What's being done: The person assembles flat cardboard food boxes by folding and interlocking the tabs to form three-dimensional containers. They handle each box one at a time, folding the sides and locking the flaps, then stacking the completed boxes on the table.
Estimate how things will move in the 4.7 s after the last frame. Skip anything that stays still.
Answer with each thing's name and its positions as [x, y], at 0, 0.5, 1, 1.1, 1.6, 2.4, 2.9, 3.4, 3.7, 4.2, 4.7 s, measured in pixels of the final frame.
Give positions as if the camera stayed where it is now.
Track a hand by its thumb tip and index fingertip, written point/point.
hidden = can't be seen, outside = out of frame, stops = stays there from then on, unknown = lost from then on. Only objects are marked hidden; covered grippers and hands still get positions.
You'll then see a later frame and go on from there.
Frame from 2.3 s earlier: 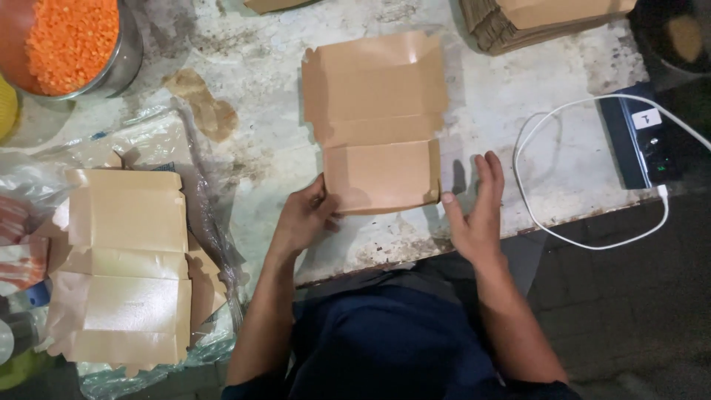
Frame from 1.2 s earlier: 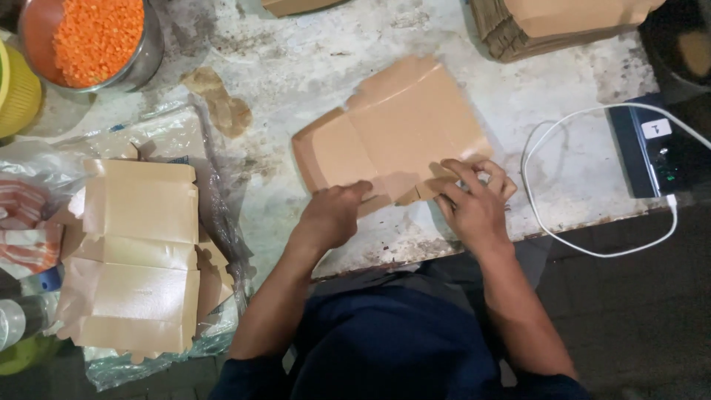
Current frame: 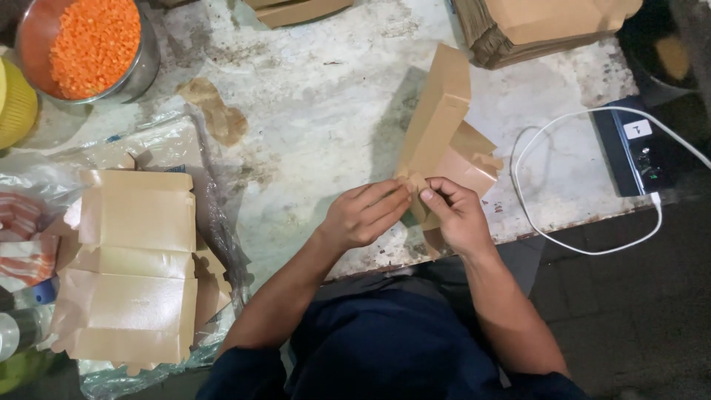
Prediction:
brown cardboard food box: [447, 150] [444, 149] [448, 144] [449, 147] [446, 151] [389, 156] [373, 165] [370, 163] [360, 168] [366, 188] [366, 198]
left hand: [407, 203]/[409, 201] [403, 215]/[410, 207] [401, 201]/[392, 180] [389, 192]/[380, 166] [399, 193]/[387, 170] [449, 229]/[422, 190] [407, 192]/[408, 185] [403, 190]/[405, 186] [399, 184]/[402, 185] [387, 194]/[388, 199] [390, 200]/[385, 210]
right hand: [422, 190]/[417, 193] [416, 195]/[421, 181] [405, 198]/[413, 176] [406, 201]/[412, 187] [391, 209]/[391, 186] [440, 186]/[449, 164] [429, 179]/[443, 156] [419, 170]/[427, 158] [420, 177]/[419, 171] [413, 197]/[412, 193] [414, 216]/[408, 211]

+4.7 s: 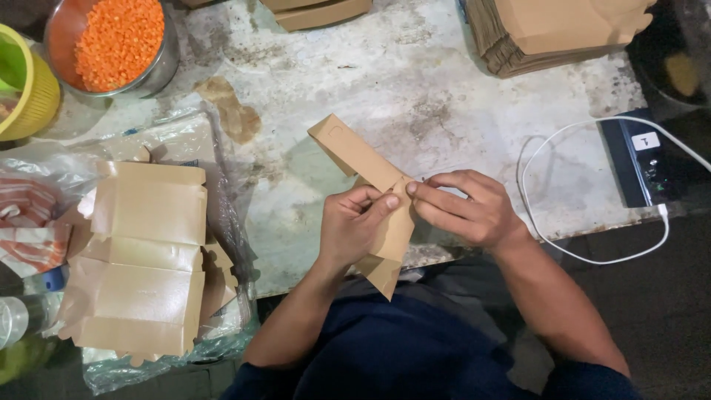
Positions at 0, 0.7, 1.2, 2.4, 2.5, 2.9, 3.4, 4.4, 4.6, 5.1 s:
brown cardboard food box: [375, 194] [372, 195] [377, 198] [357, 161] [359, 164] [357, 166] [356, 148] [348, 161] [368, 163] [416, 141]
left hand: [399, 198]/[394, 208] [395, 206]/[391, 189] [400, 208]/[395, 195] [402, 197]/[399, 182] [405, 197]/[404, 182] [401, 195]/[400, 183] [403, 198]/[399, 188] [407, 191]/[407, 176] [433, 191]/[437, 187] [366, 176]/[359, 163]
right hand: [424, 211]/[417, 208] [419, 221]/[398, 210] [409, 207]/[408, 192] [429, 208]/[440, 205] [429, 198]/[444, 202] [422, 198]/[441, 201] [413, 206]/[433, 199] [410, 192]/[427, 178] [428, 187]/[440, 177] [479, 163]/[475, 157]

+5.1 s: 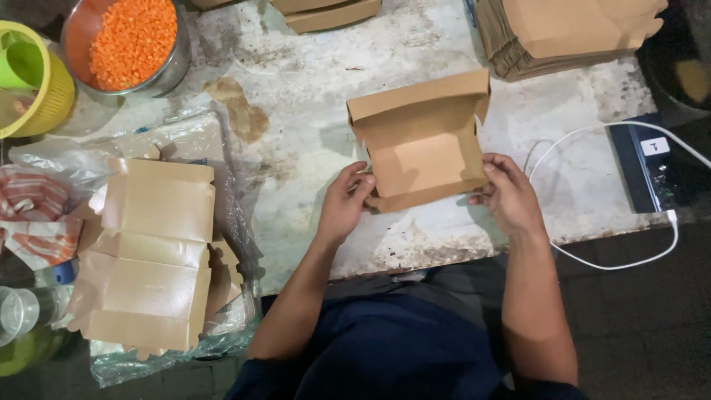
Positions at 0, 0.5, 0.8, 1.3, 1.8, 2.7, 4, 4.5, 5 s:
brown cardboard food box: [422, 142] [419, 111] [393, 127] [381, 150] [376, 155] [377, 156] [377, 157] [405, 145] [395, 149]
left hand: [372, 177]/[365, 163] [405, 180]/[413, 171] [414, 182]/[412, 183] [422, 195]/[426, 194] [426, 198]/[431, 198] [424, 198]/[430, 194] [423, 204]/[435, 198] [367, 166]/[336, 142] [368, 207]/[352, 152]
right hand: [486, 165]/[482, 160] [406, 208]/[413, 186] [435, 192]/[433, 187] [434, 192]/[450, 197] [433, 195]/[451, 198] [433, 196]/[452, 194] [435, 194]/[437, 185] [464, 195]/[467, 184] [429, 201]/[436, 190]

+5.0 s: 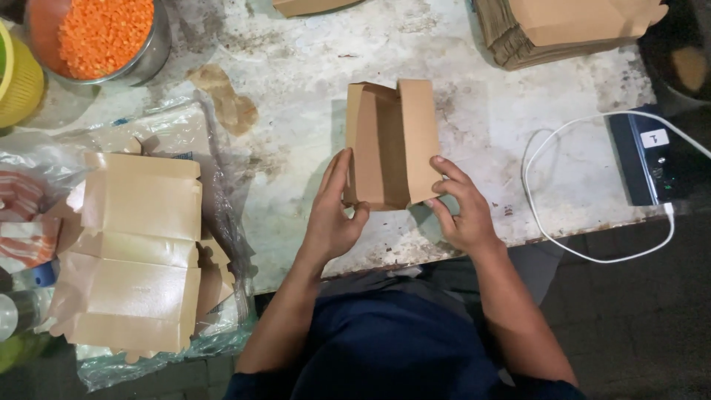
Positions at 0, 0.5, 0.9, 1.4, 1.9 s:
brown cardboard food box: [391, 144] [392, 143] [394, 140] [394, 136] [405, 132]
left hand: [362, 204]/[345, 147] [362, 189]/[341, 146] [390, 194]/[368, 149] [397, 196]/[377, 151] [395, 196]/[400, 160]
right hand: [426, 198]/[434, 187] [434, 191]/[427, 180] [428, 191]/[413, 188] [412, 190]/[398, 174] [425, 202]/[435, 161]

